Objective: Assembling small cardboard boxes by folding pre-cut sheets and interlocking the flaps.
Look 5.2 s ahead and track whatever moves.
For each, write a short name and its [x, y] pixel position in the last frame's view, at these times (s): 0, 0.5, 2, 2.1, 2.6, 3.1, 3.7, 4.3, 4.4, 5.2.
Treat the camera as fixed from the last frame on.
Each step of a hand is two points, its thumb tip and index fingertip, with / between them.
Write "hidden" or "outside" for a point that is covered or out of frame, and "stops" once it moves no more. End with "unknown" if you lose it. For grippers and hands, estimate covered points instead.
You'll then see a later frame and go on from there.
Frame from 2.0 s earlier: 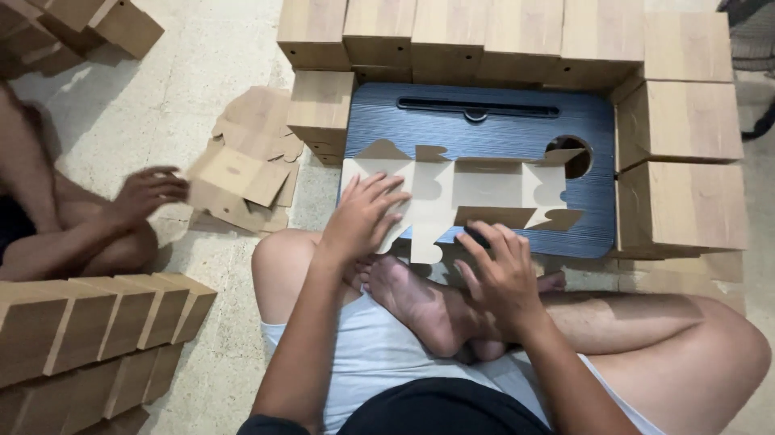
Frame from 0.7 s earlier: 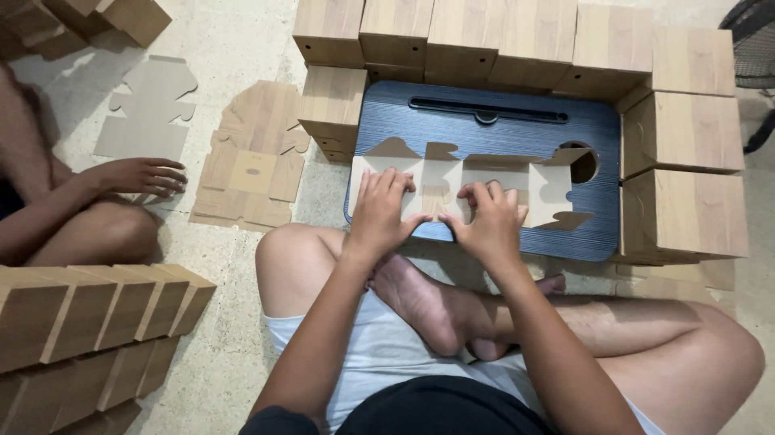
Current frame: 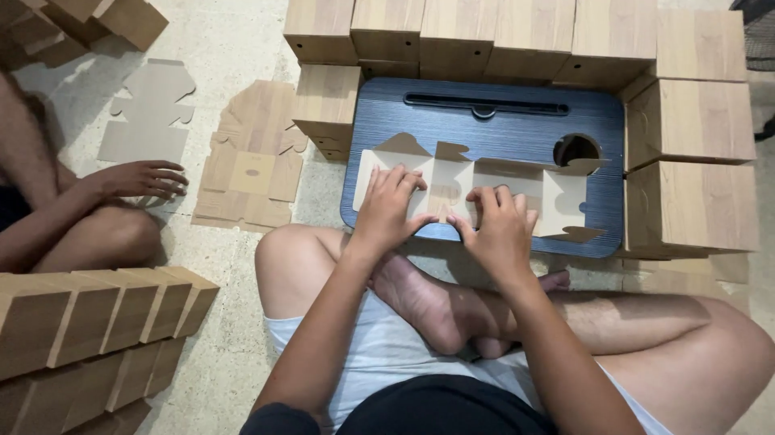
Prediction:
left hand: [432, 219]/[423, 187] [397, 212]/[402, 197] [401, 215]/[395, 176] [400, 214]/[397, 174] [392, 213]/[392, 181] [391, 212]/[393, 184] [368, 195]/[380, 183] [487, 219]/[501, 194] [490, 216]/[503, 206] [492, 217]/[500, 219]
right hand: [454, 222]/[472, 200] [473, 223]/[485, 207] [412, 219]/[438, 185] [412, 218]/[436, 186] [429, 223]/[441, 188] [427, 219]/[436, 191] [507, 272]/[496, 237] [594, 242]/[585, 240] [587, 243]/[582, 238] [556, 232]/[558, 235]

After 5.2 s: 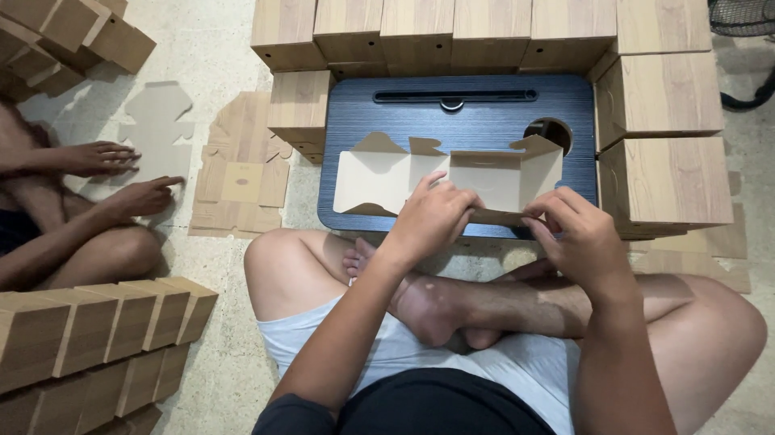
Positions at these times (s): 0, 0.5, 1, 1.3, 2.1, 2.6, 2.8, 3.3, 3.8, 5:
left hand: [468, 206]/[477, 207] [474, 208]/[476, 207] [478, 209]/[477, 211] [477, 211]/[474, 210] [477, 211]/[475, 210] [478, 215]/[472, 215] [477, 216]/[474, 216] [407, 231]/[412, 200] [436, 216]/[433, 211] [465, 215]/[464, 215]
right hand: [529, 217]/[530, 219] [528, 217]/[526, 215] [524, 217]/[522, 213] [523, 216]/[520, 213] [515, 216]/[512, 212] [525, 213]/[510, 214] [519, 213]/[501, 224] [509, 214]/[495, 218] stops

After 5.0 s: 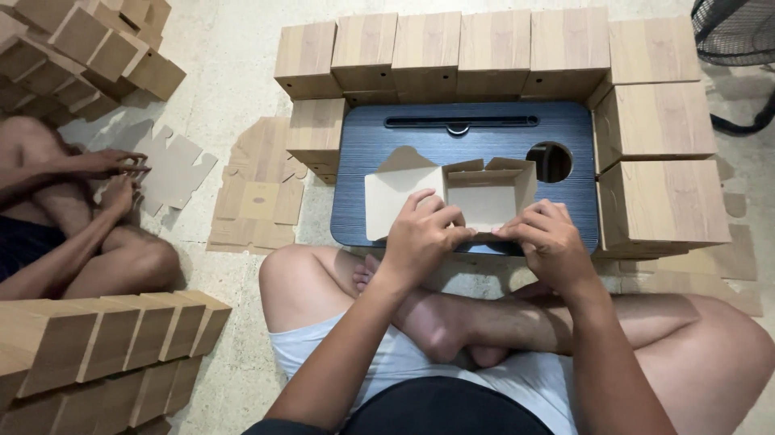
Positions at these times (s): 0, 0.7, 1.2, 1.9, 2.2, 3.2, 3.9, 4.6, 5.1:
wood-patterned folding cardboard box: [466, 201] [466, 185] [487, 198] stops
left hand: [469, 232]/[468, 232] [441, 220]/[432, 194] [425, 190]/[444, 181] [454, 230]/[461, 224] [452, 225]/[456, 224] [457, 227]/[460, 226] [457, 227]/[462, 226] [457, 228]/[464, 226] [449, 223]/[457, 215]
right hand: [513, 231]/[501, 239] [449, 264]/[443, 241] [496, 233]/[483, 233] [491, 226]/[485, 227] [496, 223]/[495, 224] [516, 214]/[488, 219] [504, 212]/[492, 228] [498, 218]/[491, 234] [498, 218]/[492, 237]

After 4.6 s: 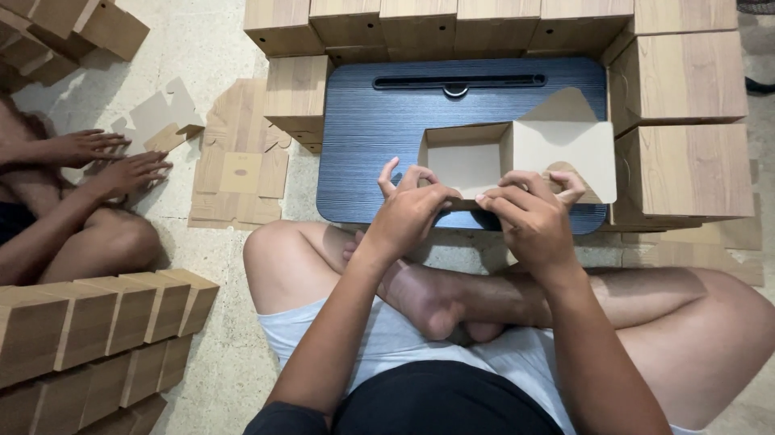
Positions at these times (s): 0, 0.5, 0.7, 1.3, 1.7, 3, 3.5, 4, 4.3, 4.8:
wood-patterned folding cardboard box: [490, 166] [488, 167] [489, 166] [492, 164] [493, 160] [477, 235] [484, 246] [489, 252] [482, 248] [465, 221]
left hand: [452, 203]/[458, 201] [443, 199]/[452, 190] [461, 206]/[471, 191] [455, 206]/[460, 195] [462, 211]/[438, 177] [448, 291]/[441, 179] [458, 301]/[458, 189] [469, 316]/[470, 190] [467, 297]/[463, 185] [426, 165]/[449, 181]
right hand: [496, 192]/[487, 210] [496, 193]/[489, 213] [498, 193]/[492, 212] [491, 193]/[484, 213] [486, 191]/[478, 200] [539, 230]/[532, 232] [538, 234]/[523, 243] [527, 247]/[516, 223] [520, 245]/[513, 197] [486, 291]/[492, 190]

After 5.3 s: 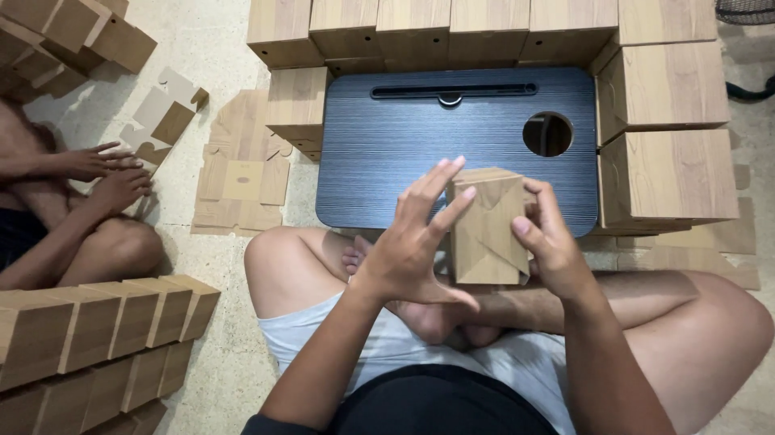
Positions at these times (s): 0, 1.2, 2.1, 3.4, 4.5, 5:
wood-patterned folding cardboard box: [488, 227] [466, 226] [473, 230] [469, 232] [468, 238] [469, 239]
left hand: [486, 315]/[477, 189] [474, 292]/[437, 179] [480, 292]/[450, 184] [475, 278]/[444, 167] [446, 238]/[428, 170] [440, 241]/[426, 168]
right hand: [519, 215]/[516, 180] [521, 246]/[491, 236] [524, 240]/[492, 238] [515, 247]/[496, 171] [510, 237]/[495, 173] [514, 242]/[497, 173]

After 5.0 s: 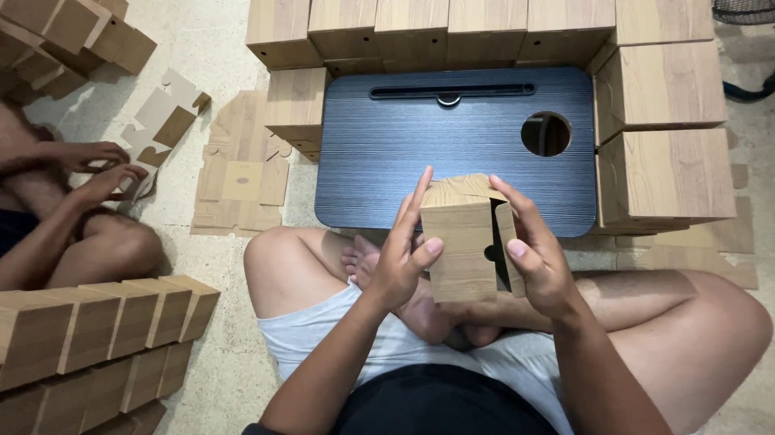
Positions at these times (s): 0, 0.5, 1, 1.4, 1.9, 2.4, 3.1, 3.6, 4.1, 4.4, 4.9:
wood-patterned folding cardboard box: [469, 239] [470, 237] [469, 235] [470, 235] [469, 236] [468, 240] [467, 227] [464, 215] [434, 220] [419, 246] [305, 116]
left hand: [440, 241]/[426, 169] [451, 246]/[433, 169] [452, 243]/[432, 169] [449, 239]/[432, 170] [450, 237]/[433, 169] [448, 245]/[437, 173] [402, 209]/[447, 186] [433, 248]/[437, 187] [374, 206]/[420, 210] [368, 209]/[428, 238] [350, 220]/[435, 267]
right hand: [514, 243]/[496, 173] [510, 243]/[499, 174] [508, 241]/[503, 174] [508, 238]/[501, 171] [507, 238]/[497, 173] [526, 246]/[498, 172] [481, 299]/[501, 178] [539, 203]/[479, 182] [452, 286]/[488, 206] [440, 274]/[403, 263] [322, 163]/[316, 94]

